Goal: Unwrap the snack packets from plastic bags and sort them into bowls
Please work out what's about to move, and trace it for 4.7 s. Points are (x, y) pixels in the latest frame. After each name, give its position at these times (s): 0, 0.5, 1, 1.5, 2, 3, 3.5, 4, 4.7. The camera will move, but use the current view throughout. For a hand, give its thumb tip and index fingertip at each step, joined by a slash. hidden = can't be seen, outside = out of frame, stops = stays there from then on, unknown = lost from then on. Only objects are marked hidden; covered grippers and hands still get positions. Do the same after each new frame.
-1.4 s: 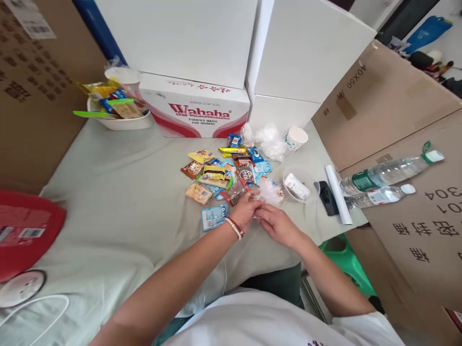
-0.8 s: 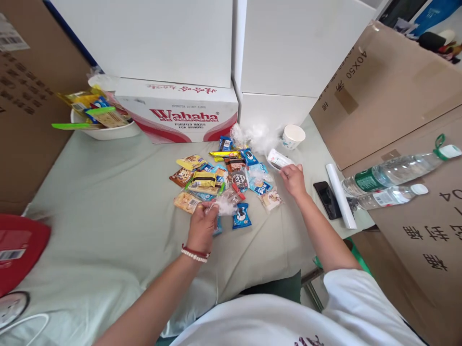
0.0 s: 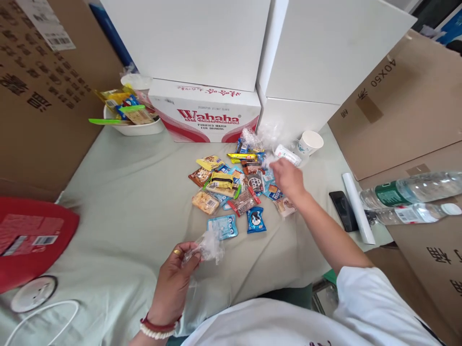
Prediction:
clear plastic wrap sheet: (209, 245) (205, 254) (225, 234) (242, 253) (247, 255) (259, 256) (264, 260) (244, 266) (216, 289)
left hand: (204, 250)/(197, 247) (193, 261)/(188, 248) (220, 251)/(210, 227) (219, 246)/(219, 252) (193, 237)/(199, 242) (256, 276)/(249, 258) (241, 263)/(242, 262) (205, 255)/(208, 260) (174, 295)/(175, 276)
right hand: (272, 167)/(268, 169) (260, 145)/(265, 144) (241, 223)/(238, 216) (254, 242)/(257, 238) (282, 253)/(280, 249) (264, 261)/(256, 245) (272, 259)/(265, 248) (271, 267)/(264, 258) (250, 245)/(251, 244)

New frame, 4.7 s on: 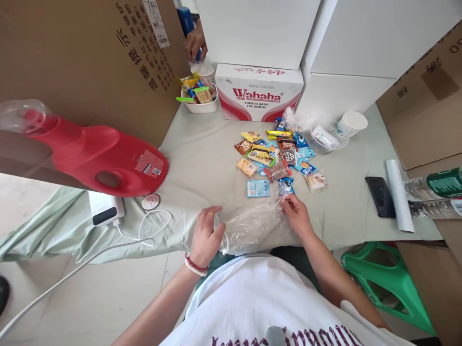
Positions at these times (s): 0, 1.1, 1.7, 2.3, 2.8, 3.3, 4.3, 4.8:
clear plastic wrap sheet: (253, 223) (305, 220) (277, 224) (252, 217) (255, 220) (262, 221) (261, 216) (265, 219)
left hand: (225, 217)/(226, 208) (260, 212)/(262, 202) (258, 196)/(262, 202) (230, 187)/(218, 184) (227, 200)/(225, 201) (245, 212)/(245, 195) (246, 213)/(239, 192) (234, 215)/(230, 191)
right hand: (281, 199)/(281, 201) (307, 198)/(307, 204) (296, 205)/(298, 210) (276, 195)/(278, 201) (282, 200)/(285, 205) (284, 202)/(286, 206) (285, 190)/(281, 180) (302, 234)/(299, 213)

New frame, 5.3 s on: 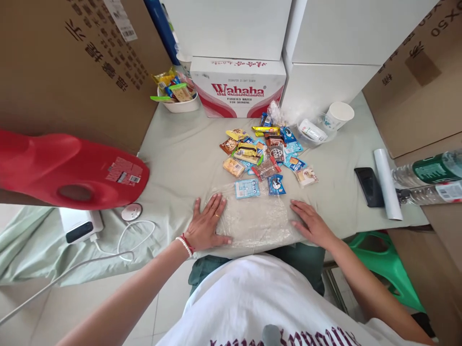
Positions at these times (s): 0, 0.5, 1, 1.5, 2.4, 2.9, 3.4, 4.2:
clear plastic wrap sheet: (258, 216) (258, 216) (258, 216) (258, 216) (258, 216) (258, 216) (258, 216) (247, 213)
brown and white snack packet: (276, 150) (276, 151) (274, 197) (245, 220) (254, 216) hidden hidden hidden
red-edged clear snack packet: (266, 169) (266, 169) (266, 169) (266, 169) (289, 164) (246, 220) (256, 203) (247, 216)
left hand: (232, 240)/(226, 200) (230, 246)/(227, 200) (232, 244)/(228, 199) (227, 218)/(228, 197) (232, 241)/(229, 198) (231, 243)/(230, 198) (231, 222)/(229, 197) (216, 243)/(216, 242)
right hand: (294, 221)/(288, 207) (280, 160)/(272, 150) (279, 191)/(271, 191) (250, 229)/(242, 214) (286, 177)/(282, 162) (254, 229)/(243, 210) (257, 215)/(251, 193) (272, 236)/(265, 237)

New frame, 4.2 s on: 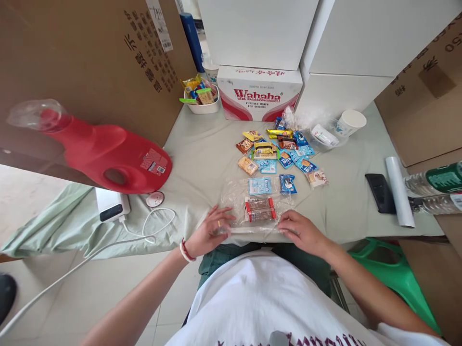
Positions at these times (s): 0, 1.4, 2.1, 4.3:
clear plastic wrap sheet: (258, 210) (253, 200) (242, 204) hidden
left hand: (230, 232)/(230, 232) (250, 215)/(258, 206) unknown
right hand: (283, 231)/(276, 231) (266, 182)/(264, 183) (262, 220)/(249, 217) unknown

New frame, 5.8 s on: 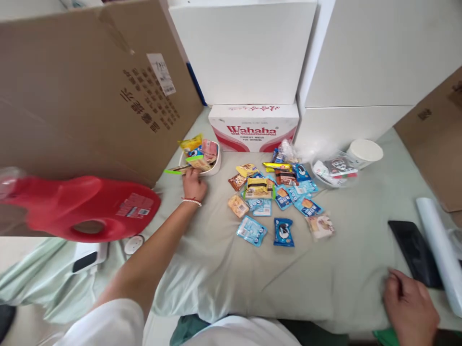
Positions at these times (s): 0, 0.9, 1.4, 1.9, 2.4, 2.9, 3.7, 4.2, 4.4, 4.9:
white bowl of snack packets: (201, 159) (223, 178) stops
clear plastic wrap sheet: (288, 151) (286, 147) (310, 239) (284, 274) (272, 278) (270, 277) (279, 265) (258, 268) (261, 270) (264, 269)
left hand: (203, 180)/(206, 173) (241, 267)/(251, 259) (256, 254)/(262, 246) (252, 245)/(250, 251) (228, 244)/(233, 248) (241, 293)/(252, 284) (252, 276)/(250, 257) (217, 262)/(221, 249) (238, 256)/(246, 245) (240, 288)/(243, 236)

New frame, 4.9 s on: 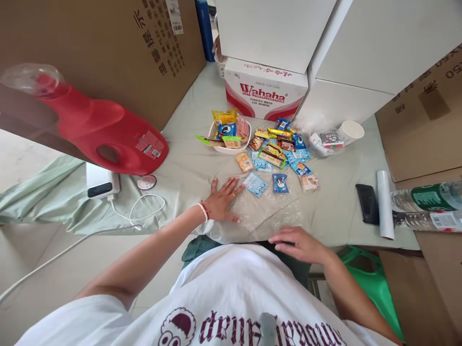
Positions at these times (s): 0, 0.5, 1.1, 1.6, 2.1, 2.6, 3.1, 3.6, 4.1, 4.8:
clear plastic wrap sheet: (260, 210) (254, 203) (256, 199) (264, 206) (259, 205) (254, 205) (253, 220) stops
green-edged yellow cracker packet: (272, 155) (272, 155) (272, 155) (272, 155) (272, 155) (272, 155) (273, 153) (258, 197) (257, 215) (256, 210)
left hand: (240, 220)/(244, 185) (233, 193)/(239, 184) (232, 201)/(244, 181) (241, 196)/(246, 185) (230, 179)/(233, 172) (241, 198)/(235, 179) (242, 199)/(236, 179) (241, 198)/(236, 179) (240, 202)/(236, 183) (237, 202)/(236, 185)
right hand: (275, 245)/(266, 245) (236, 237)/(227, 236) (236, 231)/(228, 225) (225, 227)/(221, 214) (224, 228)/(220, 217) (242, 226)/(237, 222) (277, 162)/(275, 154) (268, 204)/(260, 194) (262, 224)/(259, 211) (285, 195)/(275, 184)

